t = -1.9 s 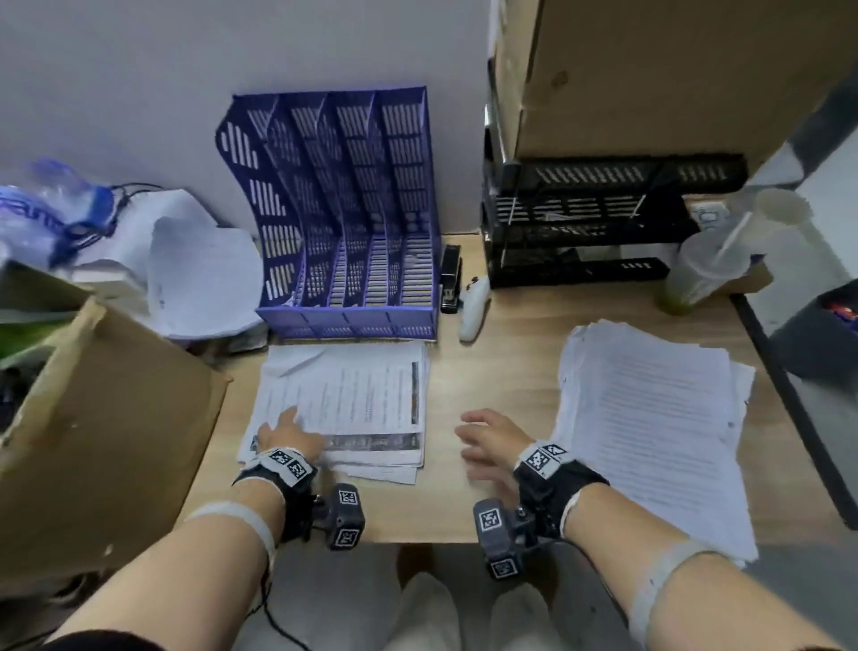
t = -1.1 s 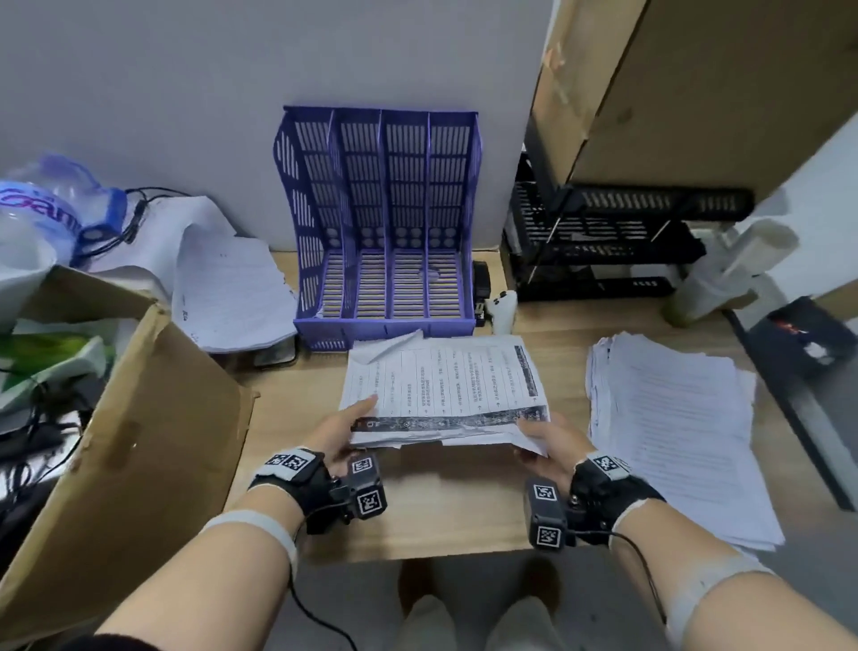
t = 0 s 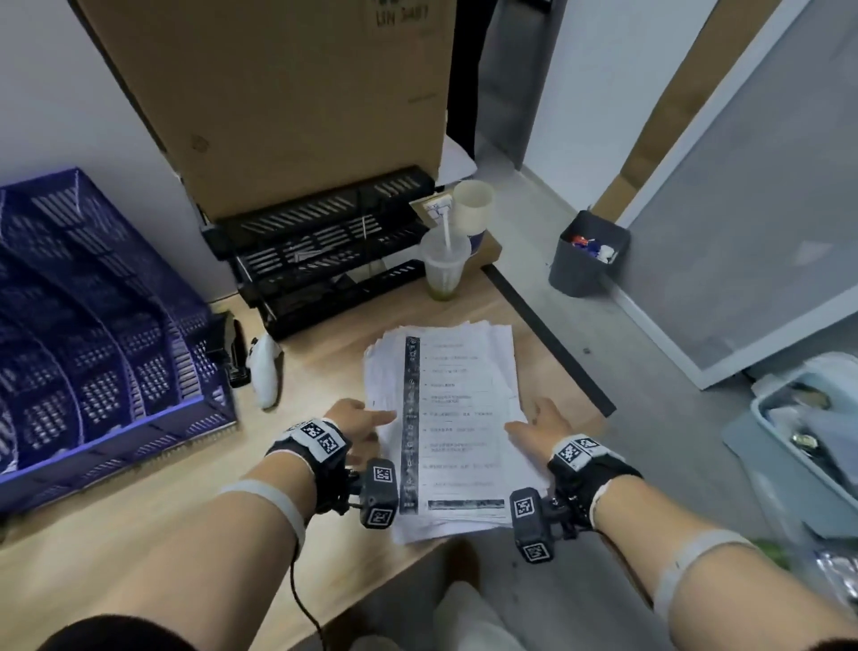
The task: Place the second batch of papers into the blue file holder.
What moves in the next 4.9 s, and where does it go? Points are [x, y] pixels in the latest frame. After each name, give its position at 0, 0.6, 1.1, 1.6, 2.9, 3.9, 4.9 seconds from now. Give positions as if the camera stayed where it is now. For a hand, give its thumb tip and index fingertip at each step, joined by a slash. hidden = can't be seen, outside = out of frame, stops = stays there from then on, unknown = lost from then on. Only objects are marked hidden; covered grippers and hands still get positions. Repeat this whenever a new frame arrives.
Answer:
papers with dark stripe: [453, 427] [427, 427] [185, 368] [165, 475] [195, 569] stops
thick stack of white papers: [383, 389] [425, 426] [99, 391] [77, 493] [208, 572] stops
thin batch of printed pages: outside outside outside outside outside outside [386, 431]
left hand: [396, 415]/[374, 418] [397, 430]/[372, 425] [163, 413]/[147, 389] [161, 492]/[137, 458] outside outside [340, 458]/[325, 467]
right hand: [509, 428]/[528, 407] [462, 430]/[463, 407] [290, 379]/[299, 346] [239, 456]/[259, 427] [47, 491]/[37, 492] [22, 478]/[31, 438] [446, 438]/[440, 425]

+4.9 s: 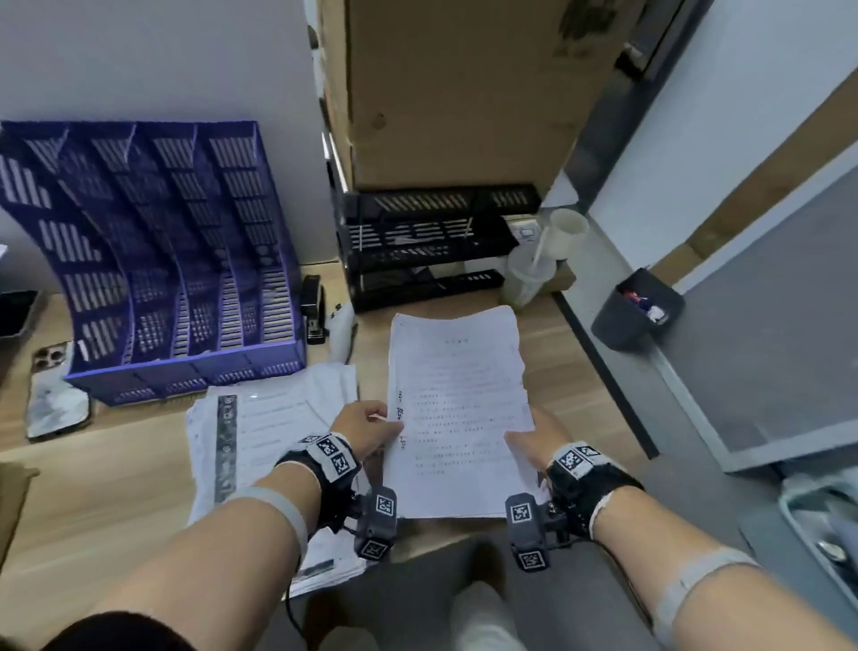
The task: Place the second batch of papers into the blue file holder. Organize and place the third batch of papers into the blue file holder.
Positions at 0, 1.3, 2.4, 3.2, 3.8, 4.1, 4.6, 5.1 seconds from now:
papers with dark stripe: [268, 450] [245, 492] [255, 489] [343, 472] [231, 484] [97, 537] [87, 534] [87, 534]
thick stack of white papers: [275, 456] [239, 500] [222, 507] [262, 464] stops
thin batch of printed pages: [459, 409] [576, 395] stops
printed text sheets: hidden hidden hidden hidden hidden [181, 502] [181, 502] [314, 488]
left hand: [401, 428]/[388, 431] [166, 510]/[159, 477] [188, 507]/[165, 490] [291, 459]/[277, 449] [139, 478]/[148, 464] outside [233, 474]/[239, 454] [277, 485]/[275, 471]
right hand: [505, 433]/[498, 421] [307, 488]/[318, 471] [310, 494]/[315, 488] [406, 470]/[393, 464] [263, 478]/[259, 472] [150, 538]/[127, 543] [371, 452]/[388, 428] [404, 467]/[409, 445]

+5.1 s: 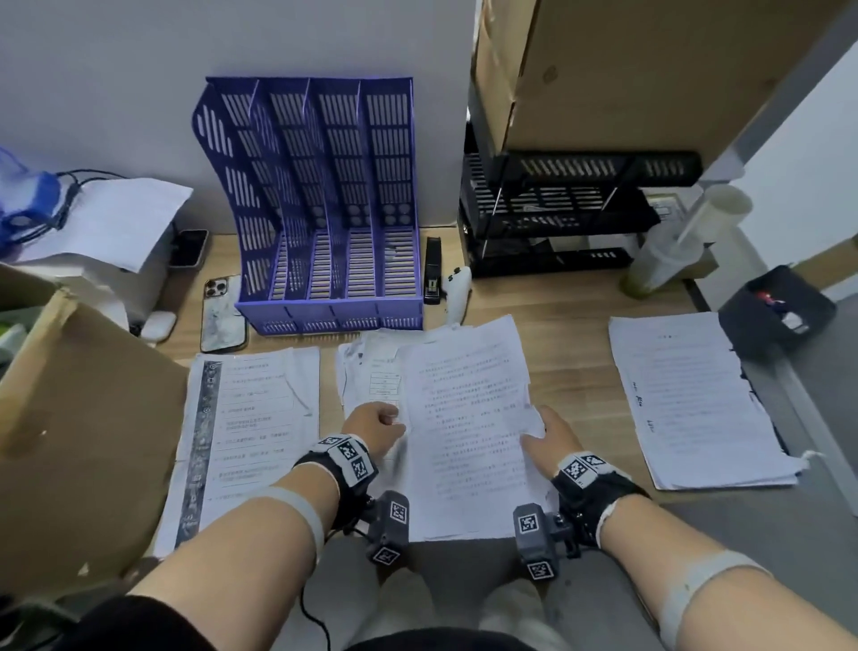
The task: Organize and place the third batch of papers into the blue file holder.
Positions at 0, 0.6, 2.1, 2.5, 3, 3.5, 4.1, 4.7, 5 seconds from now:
printed text sheets: [469, 430] [659, 414] [700, 401] stops
sheet with printed table: hidden [429, 391] [459, 411] [536, 401] [576, 405] stops
worksheet with small pictures: hidden hidden [447, 399] [447, 399] [447, 399] [422, 429] [441, 436] [479, 435] [494, 436]
left hand: [400, 426]/[396, 414] [579, 385]/[547, 382] [389, 409]/[385, 397] [472, 403]/[467, 402] [418, 408]/[421, 395] [357, 435]/[350, 410] [387, 428]/[374, 409] [429, 422]/[419, 412] [438, 415]/[419, 396]
right hand: [520, 432]/[523, 413] [669, 426]/[668, 383] [516, 415]/[504, 405] [592, 404]/[587, 386] [582, 404]/[573, 392] [474, 448]/[491, 433] [526, 443]/[523, 432] [529, 441]/[522, 433] [539, 441]/[540, 433]

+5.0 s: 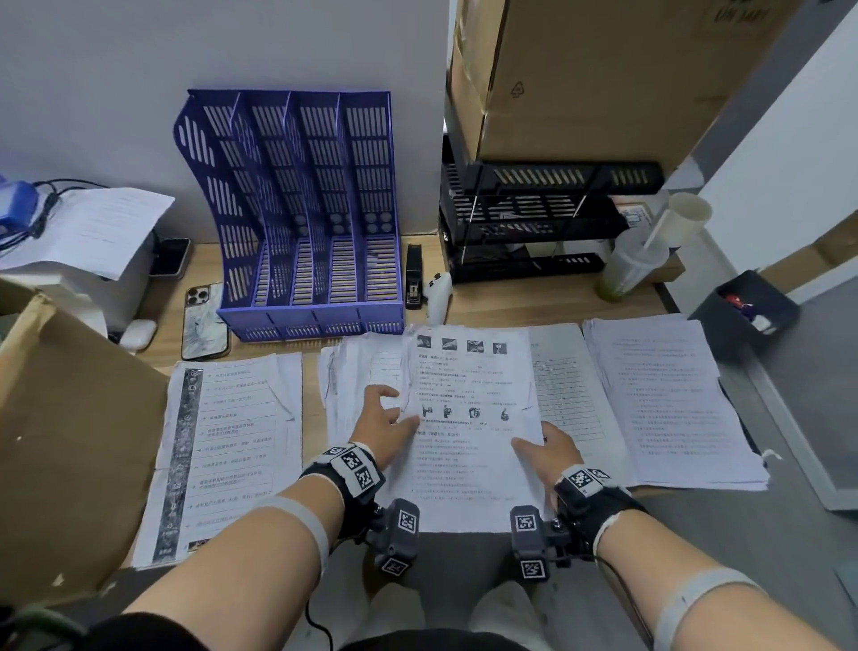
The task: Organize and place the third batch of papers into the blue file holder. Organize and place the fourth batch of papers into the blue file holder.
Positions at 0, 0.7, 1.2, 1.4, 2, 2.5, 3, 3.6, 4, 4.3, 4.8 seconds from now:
thick stack of white papers: [355, 383] [370, 398] [293, 419] [294, 419] [389, 412] [387, 408] [387, 410] [441, 323] [414, 387] [405, 432] [399, 443]
worksheet with small pictures: [466, 427] [462, 430] [462, 420] [423, 427] hidden hidden hidden hidden hidden hidden hidden
sheet with narrow-column table: hidden hidden [306, 416] [308, 413] [410, 408] [409, 404] [402, 396] [476, 315] [436, 382] [431, 412] [436, 412]
blank white sheet: hidden hidden hidden hidden hidden [296, 371] [284, 429] [399, 481] hidden hidden hidden
left hand: [420, 415]/[401, 397] [381, 430]/[351, 444] [232, 442]/[228, 435] [244, 441]/[237, 435] [355, 410]/[335, 420] [325, 406]/[323, 440] [249, 427]/[254, 432] [326, 380]/[327, 384] [350, 394]/[364, 408] [349, 445]/[353, 448] [349, 420]/[329, 408]
right hand: [518, 439]/[519, 431] [518, 451]/[519, 435] [520, 425]/[512, 400] [477, 425]/[467, 405] [447, 419]/[447, 407] [449, 416]/[448, 413] [453, 409]/[450, 415] [502, 348]/[495, 344] [470, 403]/[467, 401] [474, 422]/[475, 420] [493, 421]/[493, 434]

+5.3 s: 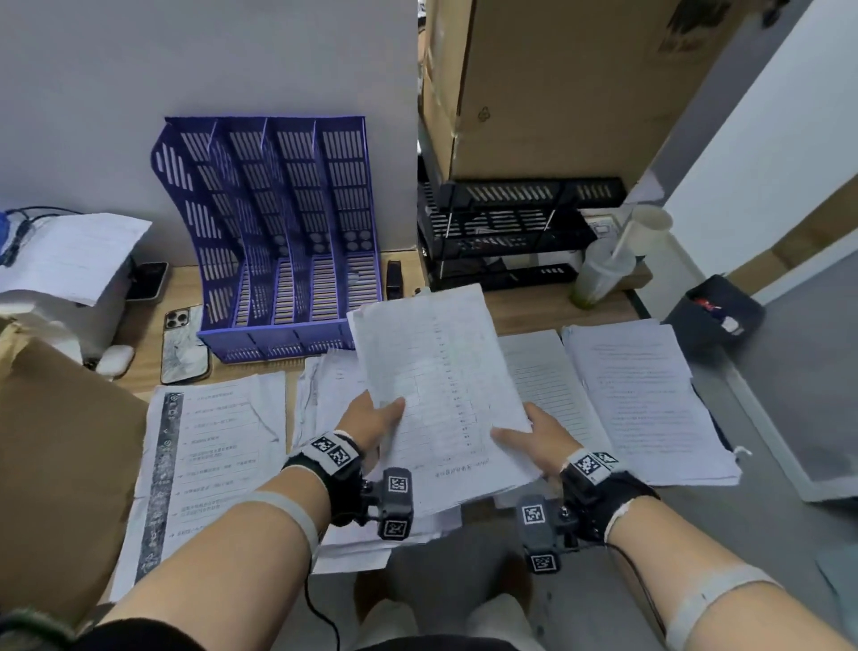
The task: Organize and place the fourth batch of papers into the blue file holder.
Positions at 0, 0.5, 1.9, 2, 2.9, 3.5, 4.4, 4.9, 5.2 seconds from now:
thick stack of white papers: [342, 430] [342, 430] [342, 430] [342, 430] [342, 430] [342, 430] [342, 430] [355, 448] [382, 451]
sheet with narrow-column table: [442, 396] [507, 381] [536, 397] [536, 397] hidden hidden hidden hidden hidden
faintly printed white sheet: hidden [397, 488] [396, 440] [397, 437] [537, 387] stops
densely printed sheet: hidden hidden hidden hidden [380, 434] [377, 439] [419, 439] [456, 429] [435, 431]
left hand: [408, 399]/[402, 395] [485, 351]/[478, 318] [324, 454]/[325, 438] [334, 450]/[328, 434] [357, 420]/[348, 402] [315, 449]/[307, 430] [370, 459]/[347, 444] [345, 456]/[308, 447] [359, 453]/[336, 440]
right hand: [493, 431]/[499, 412] [546, 325]/[540, 335] [446, 446]/[447, 434] [462, 439]/[454, 428] [511, 409]/[510, 400] [437, 458]/[446, 452] [481, 450]/[483, 461] [520, 454]/[516, 453] [492, 455]/[491, 449]

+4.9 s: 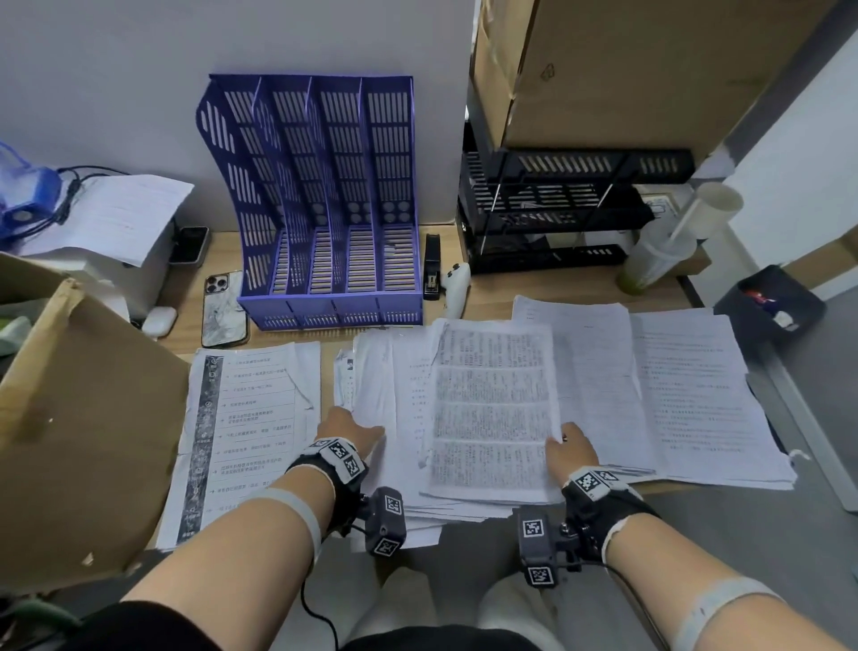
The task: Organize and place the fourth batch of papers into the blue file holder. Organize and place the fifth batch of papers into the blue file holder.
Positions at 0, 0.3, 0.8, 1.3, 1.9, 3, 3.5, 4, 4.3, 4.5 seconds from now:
thick stack of white papers: [399, 423] [432, 428] [447, 417] [330, 385] [302, 390] [390, 402] stops
densely printed sheet: [492, 409] [469, 410] [467, 402] [471, 359] [428, 428] hidden hidden hidden hidden hidden
titled text sheet: hidden hidden hidden [334, 369] [309, 366] [464, 410] [494, 400] [688, 393] [731, 381] [713, 379]
left hand: [379, 428]/[343, 416] [394, 426]/[371, 412] [401, 418]/[398, 408] [278, 411]/[265, 400] [248, 415]/[236, 395] [416, 399]/[382, 388] [445, 386]/[441, 380] [648, 379]/[641, 367] [680, 384]/[677, 367] [613, 368]/[610, 358]
right hand: [558, 440]/[554, 438] [530, 439]/[527, 432] [527, 427]/[512, 414] [531, 396]/[522, 384] [476, 424]/[479, 418] [502, 435]/[498, 415] [536, 408]/[542, 393] [764, 422]/[750, 402] [807, 402]/[799, 383] [738, 377]/[737, 363]

